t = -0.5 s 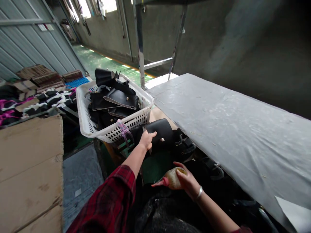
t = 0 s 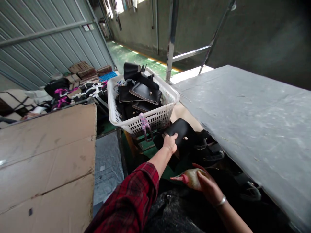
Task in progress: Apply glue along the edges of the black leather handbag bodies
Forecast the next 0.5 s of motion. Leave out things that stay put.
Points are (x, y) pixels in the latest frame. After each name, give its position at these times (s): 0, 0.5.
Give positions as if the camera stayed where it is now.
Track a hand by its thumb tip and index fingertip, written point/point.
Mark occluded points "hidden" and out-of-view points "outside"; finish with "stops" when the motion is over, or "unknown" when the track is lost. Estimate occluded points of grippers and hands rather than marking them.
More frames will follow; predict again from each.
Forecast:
glue squeeze bottle with red nozzle: (192, 179) (191, 188)
black leather handbag body: (179, 135) (174, 139)
right hand: (198, 172)/(193, 165) (195, 180)/(190, 175)

